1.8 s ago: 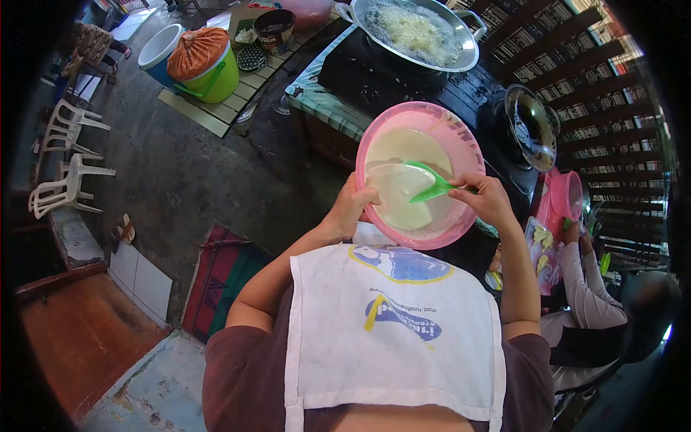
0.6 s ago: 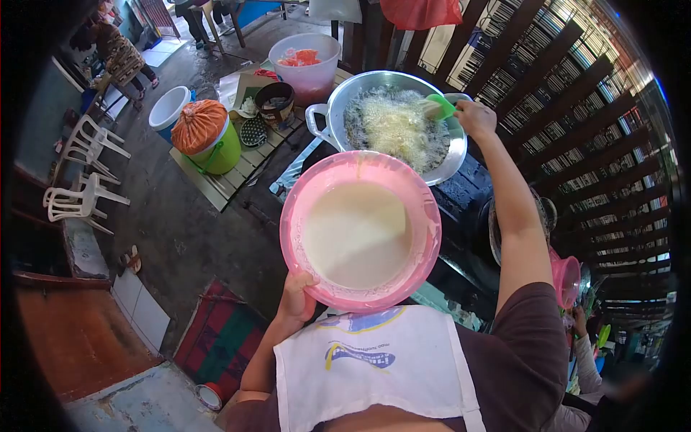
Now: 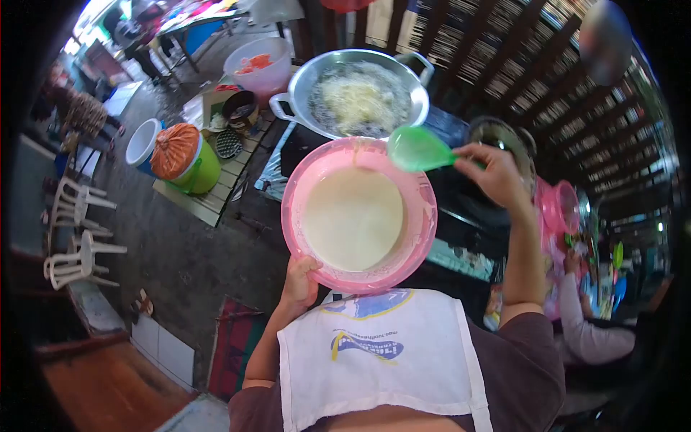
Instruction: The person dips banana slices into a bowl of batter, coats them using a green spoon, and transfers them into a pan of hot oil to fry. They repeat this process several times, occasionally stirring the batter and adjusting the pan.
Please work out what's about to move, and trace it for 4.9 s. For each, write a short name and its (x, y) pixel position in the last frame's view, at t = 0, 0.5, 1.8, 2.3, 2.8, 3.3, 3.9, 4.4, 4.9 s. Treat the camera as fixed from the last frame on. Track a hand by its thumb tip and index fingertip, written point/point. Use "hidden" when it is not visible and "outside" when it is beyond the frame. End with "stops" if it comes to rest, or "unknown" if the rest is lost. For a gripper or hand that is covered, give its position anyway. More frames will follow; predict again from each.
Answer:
pink batter bowl: (358, 215) (410, 261) (471, 258) (466, 259) (411, 257) (386, 246) (379, 253) (374, 252) (359, 255)
green plastic spoon: (430, 152) (390, 249) (390, 249) (390, 249) (457, 221) (449, 238) (432, 206) (415, 217) (394, 227)
fan-sliced banana: hidden (556, 278) (540, 269) (505, 266) (386, 258) (386, 258) (367, 255) (351, 253) (337, 256)
left hand: (316, 263)/(321, 239) (359, 293)/(370, 270) (439, 295)/(437, 272) (425, 292)/(430, 281) (377, 295)/(377, 261) (358, 286)/(354, 259) (348, 288)/(349, 261) (339, 290)/(346, 259) (328, 287)/(331, 260)
right hand: (459, 166)/(457, 155) (514, 268)/(515, 259) (541, 273)/(543, 268) (514, 266)/(512, 255) (482, 264)/(477, 261) (445, 275)/(453, 273) (426, 244)/(432, 238) (401, 257)/(407, 248) (376, 263)/(383, 255)

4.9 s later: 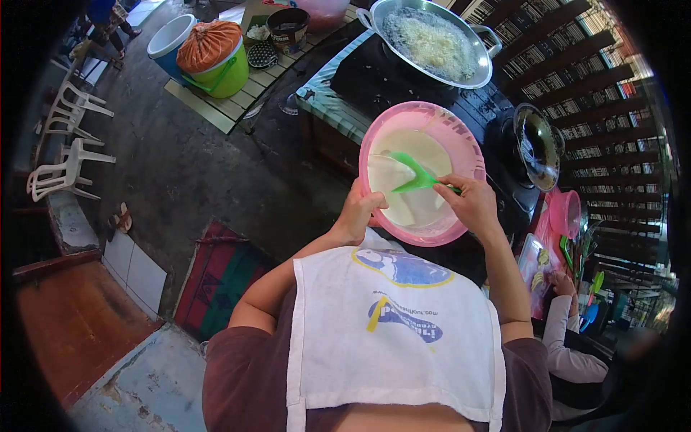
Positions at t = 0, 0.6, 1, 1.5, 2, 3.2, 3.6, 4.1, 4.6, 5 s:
pink batter bowl: (422, 175) (441, 107) (399, 112) (401, 113) (436, 160) (527, 200) (532, 207) (530, 204) (514, 191) (506, 176)
green plastic spoon: (418, 176) (474, 97) (491, 71) (491, 43) (463, 162) (517, 209) (517, 209) (517, 209) (500, 206) (505, 212)
fan-sliced banana: (393, 173) (455, 76) (478, 59) hidden hidden hidden hidden hidden hidden hidden
fan-sliced banana: (536, 281) (536, 281) (536, 281) (536, 281) (536, 281) (529, 279) (534, 277) (596, 249) (486, 171) (486, 171)
left hand: (383, 201)/(386, 176) (398, 139)/(405, 130) (360, 156)/(361, 143) (359, 160)/(362, 143) (379, 185)/(387, 173) (519, 212)/(511, 197) (519, 216)/(517, 211) (499, 215)/(501, 201) (478, 208)/(484, 189) (472, 198)/(474, 171)
right hand: (439, 187)/(443, 183) (510, 106)/(504, 110) (514, 75)/(516, 77) (512, 49)/(515, 52) (514, 185)/(516, 182) (531, 285)/(535, 281) (539, 280)/(537, 280) (599, 254)/(600, 247) (539, 213)/(540, 198) (548, 216)/(547, 215)

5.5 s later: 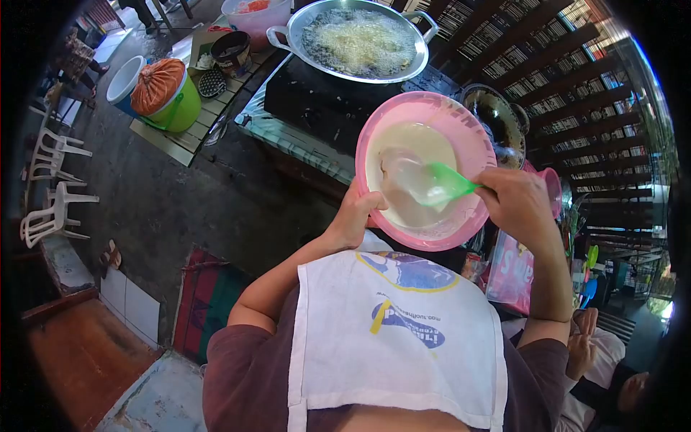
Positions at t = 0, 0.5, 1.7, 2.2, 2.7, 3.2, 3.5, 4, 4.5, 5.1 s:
pink batter bowl: (425, 171) (425, 181) (375, 185) (346, 177) (356, 131) (334, 150) (332, 150) (356, 151) (448, 189) (489, 213)
green plastic spoon: (449, 184) (447, 169) (394, 191) (394, 180) (437, 90) (406, 83) (415, 76) (428, 131) (364, 202) (364, 202)
fan-sliced banana: (395, 166) hidden (346, 195) (338, 173) (391, 57) (378, 60) (375, 61) hidden hidden hidden
left hand: (382, 204)/(390, 175) (377, 209)/(385, 178) (324, 212)/(340, 180) (302, 211)/(314, 180) (311, 172)/(316, 143) (294, 195)/(301, 169) (290, 197)/(298, 172) (306, 189)/(314, 168) (398, 214)/(405, 197) (469, 244)/(466, 224)
right hand: (483, 190)/(482, 187) (477, 182)/(481, 174) (400, 204)/(404, 194) (395, 188)/(397, 184) (450, 84)/(448, 86) (416, 59)/(417, 60) (420, 52)/(422, 53) (460, 127)/(460, 126) (546, 234)/(546, 229) (524, 247)/(528, 238)

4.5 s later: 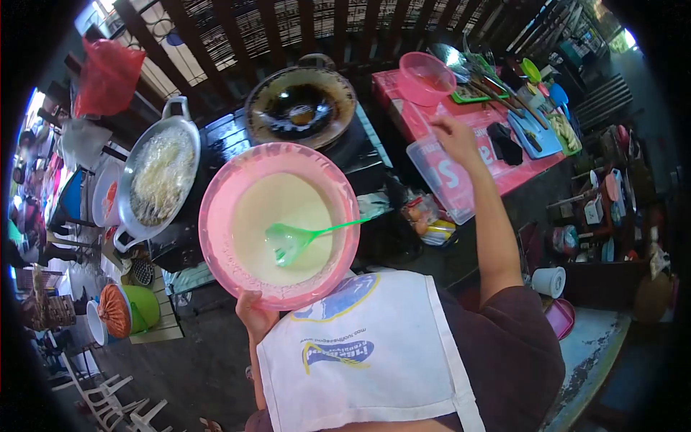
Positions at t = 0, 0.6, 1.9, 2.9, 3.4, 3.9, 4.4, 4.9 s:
pink batter bowl: (280, 226) (344, 192) (294, 250) (247, 286) (257, 291) (256, 298) (245, 308) (225, 313)
green plastic spoon: (299, 240) (299, 240) (299, 240) (330, 180) (307, 171) (308, 199) (307, 220) (284, 222)
fan-sliced banana: hidden (446, 142) (268, 264) hidden hidden (249, 294) (249, 305) (221, 304)
left hand: (255, 295)/(253, 273) (329, 256)/(320, 235) (295, 301)/(287, 271) (257, 329)/(243, 301) (262, 335)/(253, 305) (258, 341)/(251, 309) (248, 348)/(239, 315) (234, 354)/(220, 326)
right hand: (436, 129)/(432, 123) (454, 140)/(449, 130) (314, 236)/(303, 224) (259, 273)/(263, 264) (262, 242)/(260, 230) (264, 270)/(264, 259) (264, 285)/(265, 275) (236, 286)/(242, 278)

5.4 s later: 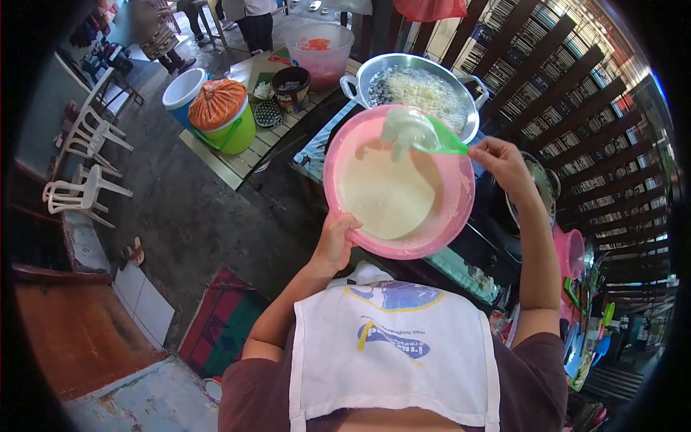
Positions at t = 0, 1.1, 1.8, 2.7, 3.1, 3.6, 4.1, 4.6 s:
pink batter bowl: (398, 181) (295, 144) (289, 154) (409, 261) (487, 357) (534, 349) (555, 329) (557, 321)
green plastic spoon: (443, 139) (443, 161) (452, 141) (415, 265) (550, 321) stops
fan-sliced banana: (408, 131) (393, 115) hidden hidden hidden hidden hidden hidden
left hand: (357, 224)/(360, 198) (247, 176)/(247, 174) (236, 186)/(243, 180) (350, 264)/(367, 257) (461, 355)/(464, 351) (525, 347)/(521, 342) (545, 332)/(541, 332) (550, 331)/(545, 331)
right hand: (470, 154)/(472, 160) (424, 129)/(429, 142) (415, 108)/(422, 110) (454, 296)/(458, 282) outside (501, 406)/(502, 402) (535, 387)/(538, 382) (552, 344)/(553, 337)

